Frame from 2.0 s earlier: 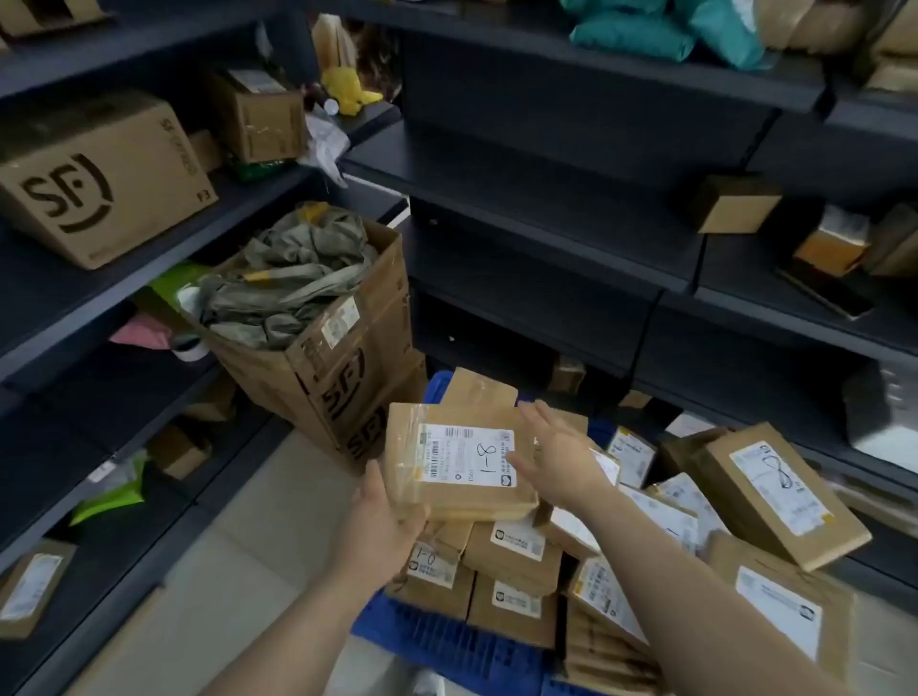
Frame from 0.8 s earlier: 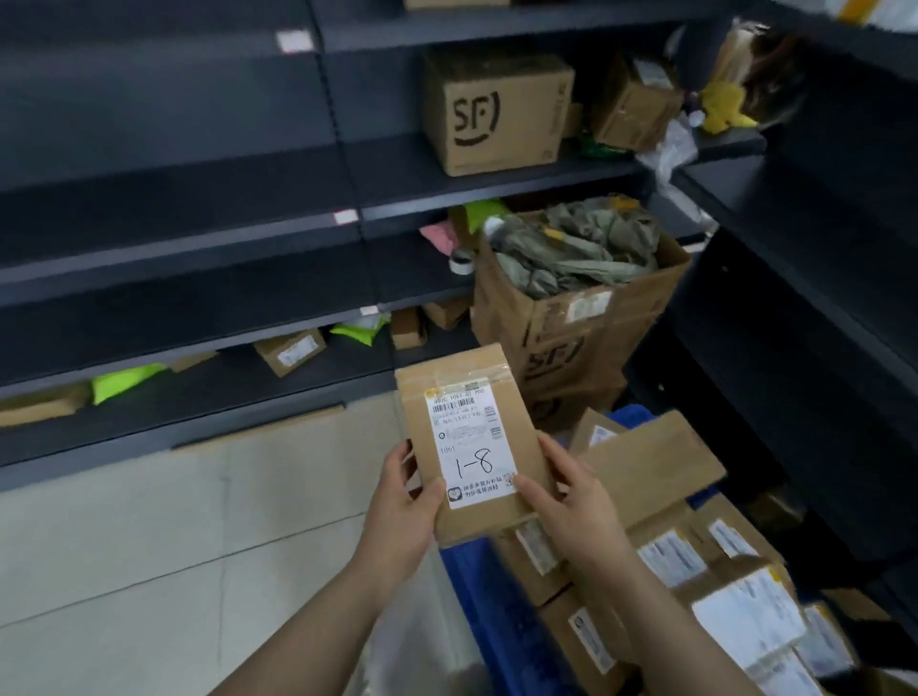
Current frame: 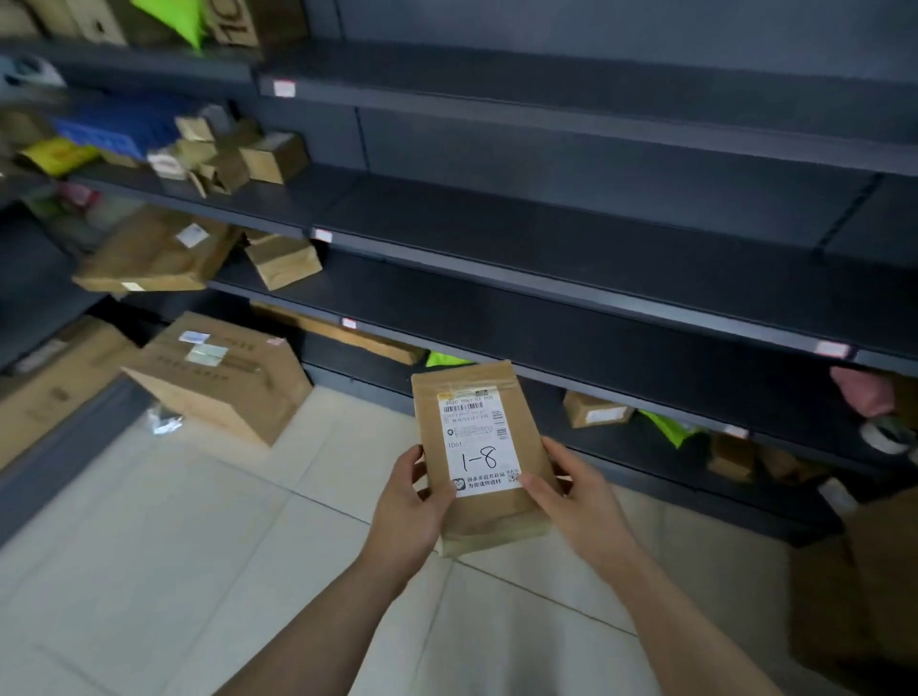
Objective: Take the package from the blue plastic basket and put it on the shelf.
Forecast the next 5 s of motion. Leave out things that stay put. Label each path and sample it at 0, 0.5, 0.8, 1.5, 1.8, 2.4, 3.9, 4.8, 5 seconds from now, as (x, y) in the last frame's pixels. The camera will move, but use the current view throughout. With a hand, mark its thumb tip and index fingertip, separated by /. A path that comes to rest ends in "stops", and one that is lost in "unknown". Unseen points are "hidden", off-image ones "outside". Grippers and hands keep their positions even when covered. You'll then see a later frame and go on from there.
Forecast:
cardboard box with yellowish tape, label marked 1-8: (479, 452) (362, 337) (334, 317) (364, 287) (372, 284) (372, 275) hidden hidden hidden
left hand: (453, 473)/(432, 438) (349, 359)/(346, 338) (324, 340)/(325, 323) (356, 302)/(360, 289) (366, 299)/(367, 284) (362, 291)/(363, 287) outside unknown
right hand: (518, 475)/(525, 436) (392, 355)/(390, 336) (356, 335)/(356, 317) (382, 303)/(383, 295) (388, 295)/(393, 285) (389, 293)/(396, 289) outside unknown

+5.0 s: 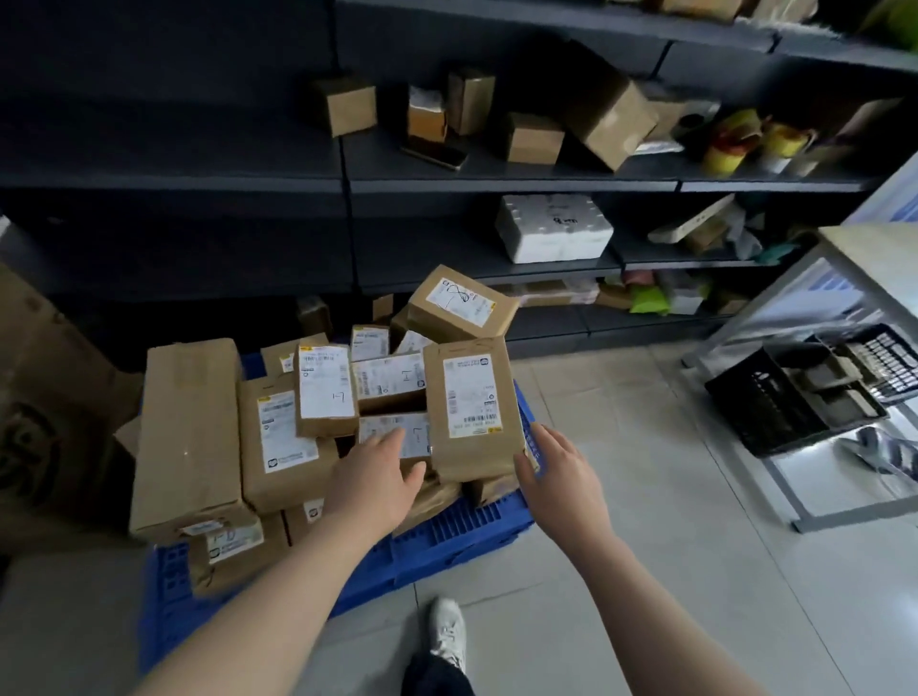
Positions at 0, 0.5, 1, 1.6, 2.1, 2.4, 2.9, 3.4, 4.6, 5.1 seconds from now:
cardboard box with white label and handwriting along its edge: (472, 406) (469, 401) (448, 407) (340, 539) outside hidden hidden hidden hidden hidden
left hand: (424, 453)/(402, 414) (462, 427)/(422, 398) (446, 434)/(422, 404) (323, 635)/(273, 581) outside unknown
right hand: (520, 448)/(521, 416) (500, 417)/(512, 370) (486, 422)/(494, 375) (389, 578)/(401, 494) outside unknown

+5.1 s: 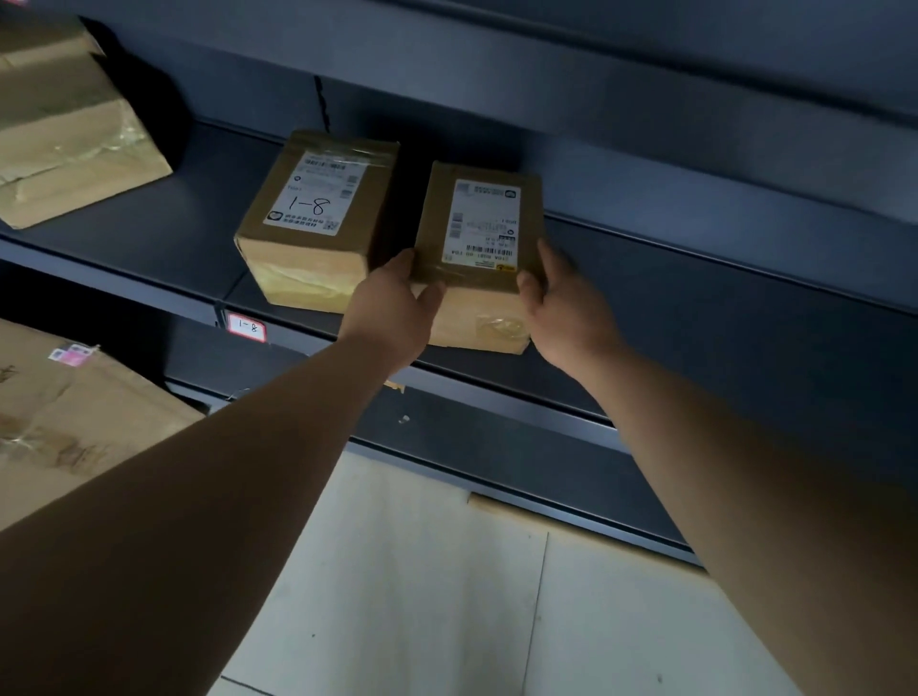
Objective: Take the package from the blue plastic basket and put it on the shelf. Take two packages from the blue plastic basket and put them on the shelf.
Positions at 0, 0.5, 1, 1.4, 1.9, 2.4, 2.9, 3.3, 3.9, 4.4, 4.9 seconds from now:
cardboard box with white label and handwriting along its edge: (478, 254) (472, 284) stops
left hand: (436, 281)/(414, 251) (672, 453)/(654, 385) unknown
right hand: (520, 269)/(536, 235) (786, 519)/(788, 454) unknown

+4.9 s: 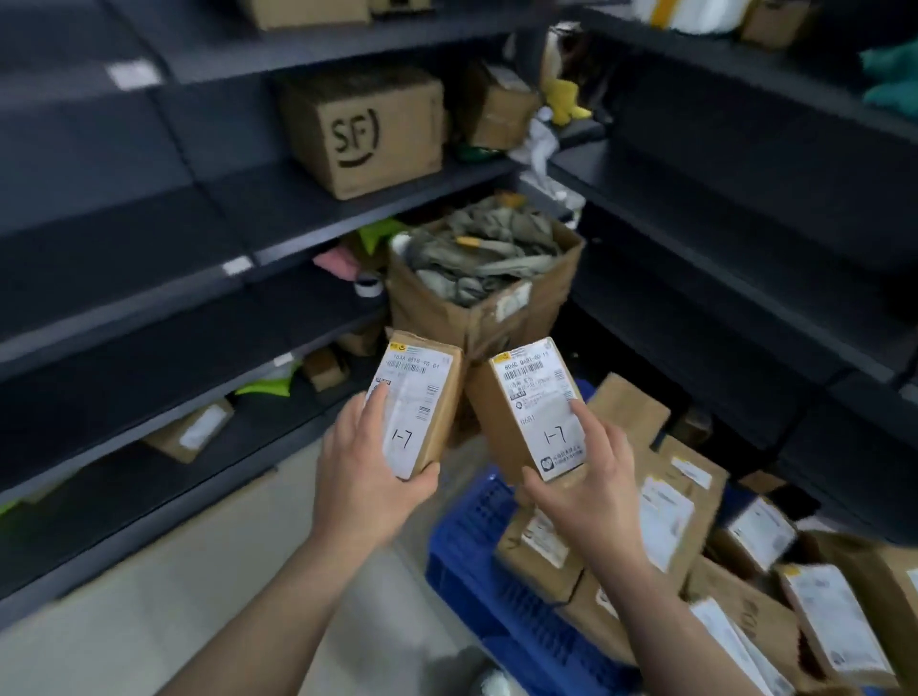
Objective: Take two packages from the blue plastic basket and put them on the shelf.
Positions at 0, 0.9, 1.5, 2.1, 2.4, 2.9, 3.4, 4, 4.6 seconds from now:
small flat cardboard box marked 1-7: (413, 406) outside outside outside outside outside outside outside hidden
small thick cardboard box marked 1-7: (528, 410) outside outside outside outside outside outside outside hidden
left hand: (437, 464)/(382, 378) outside outside outside outside outside outside outside outside
right hand: (525, 473)/(571, 400) outside outside outside outside outside outside outside (42, 617)/(89, 574)

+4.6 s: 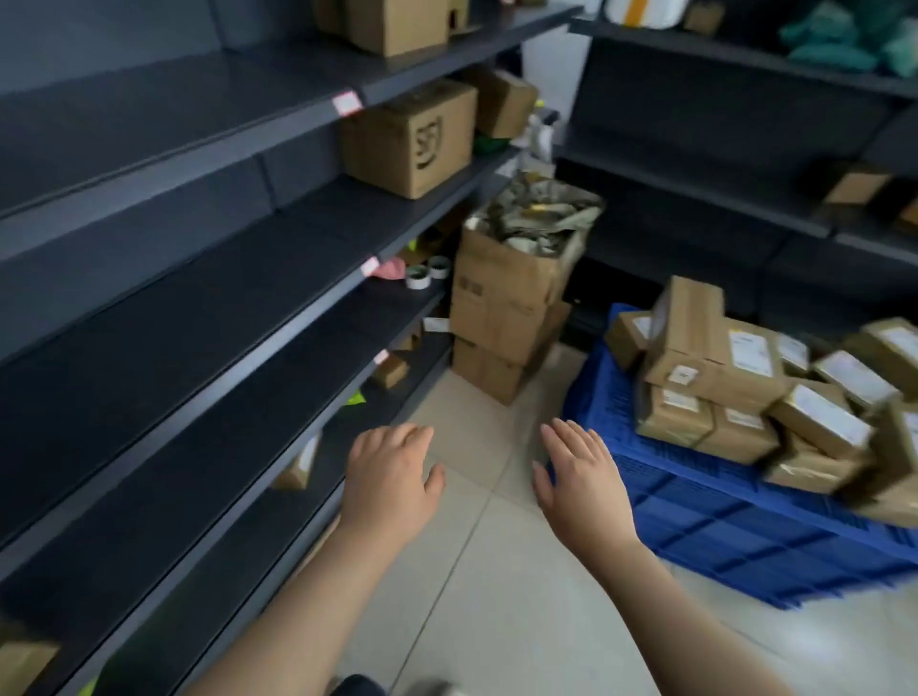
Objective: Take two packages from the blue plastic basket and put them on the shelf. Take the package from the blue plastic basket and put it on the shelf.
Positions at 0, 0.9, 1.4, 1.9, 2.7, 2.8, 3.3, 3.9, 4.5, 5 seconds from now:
cardboard box with a large scrawled 8: (889, 352) (889, 352) (889, 352) (889, 352) (896, 349) (889, 351) (917, 345) outside (748, 337) (516, 495)
left hand: (435, 470)/(424, 440) (806, 363)/(798, 344) (845, 393)/(824, 378) (844, 414)/(815, 387) outside/(904, 359) outside/(896, 358) outside outside (784, 362)/(740, 350) (543, 517)/(490, 531)
right hand: (539, 467)/(546, 435) (884, 424)/(903, 410) outside outside outside outside outside outside (802, 329)/(768, 287) (544, 462)/(502, 422)

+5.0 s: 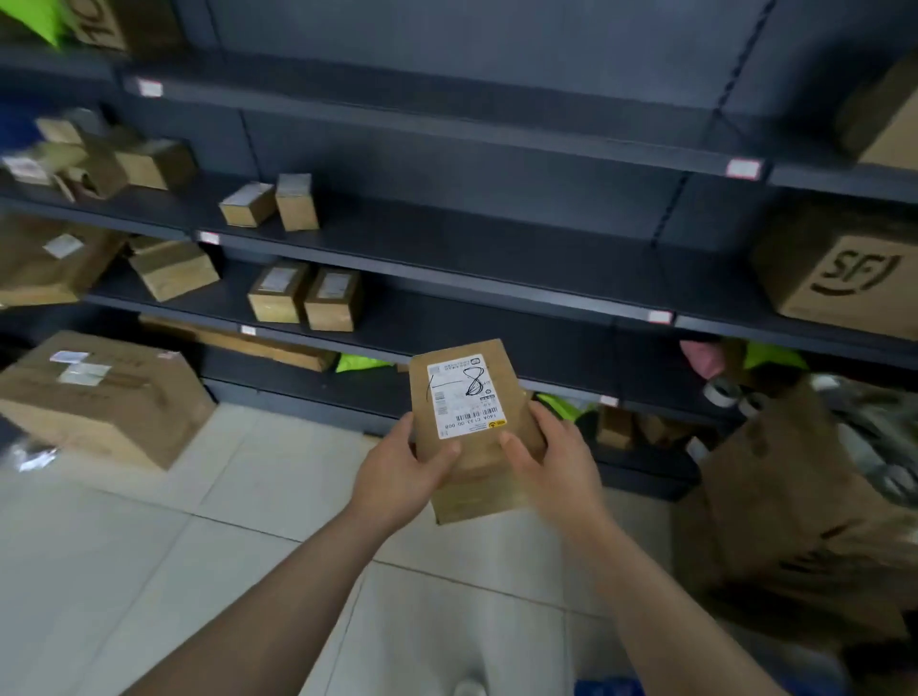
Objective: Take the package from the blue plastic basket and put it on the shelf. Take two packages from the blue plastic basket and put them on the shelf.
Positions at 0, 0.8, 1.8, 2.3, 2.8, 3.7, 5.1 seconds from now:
cardboard box with a large scrawled 8: (473, 423) (368, 323) (393, 308) (393, 303) (388, 289) hidden hidden
left hand: (460, 439)/(439, 410) (362, 335)/(355, 321) (389, 321)/(373, 304) (383, 319)/(379, 311) (413, 323)/(418, 315) outside outside
right hand: (505, 425)/(528, 390) (386, 332)/(394, 320) (407, 316)/(416, 307) (412, 317)/(418, 310) (443, 325)/(452, 315) outside unknown

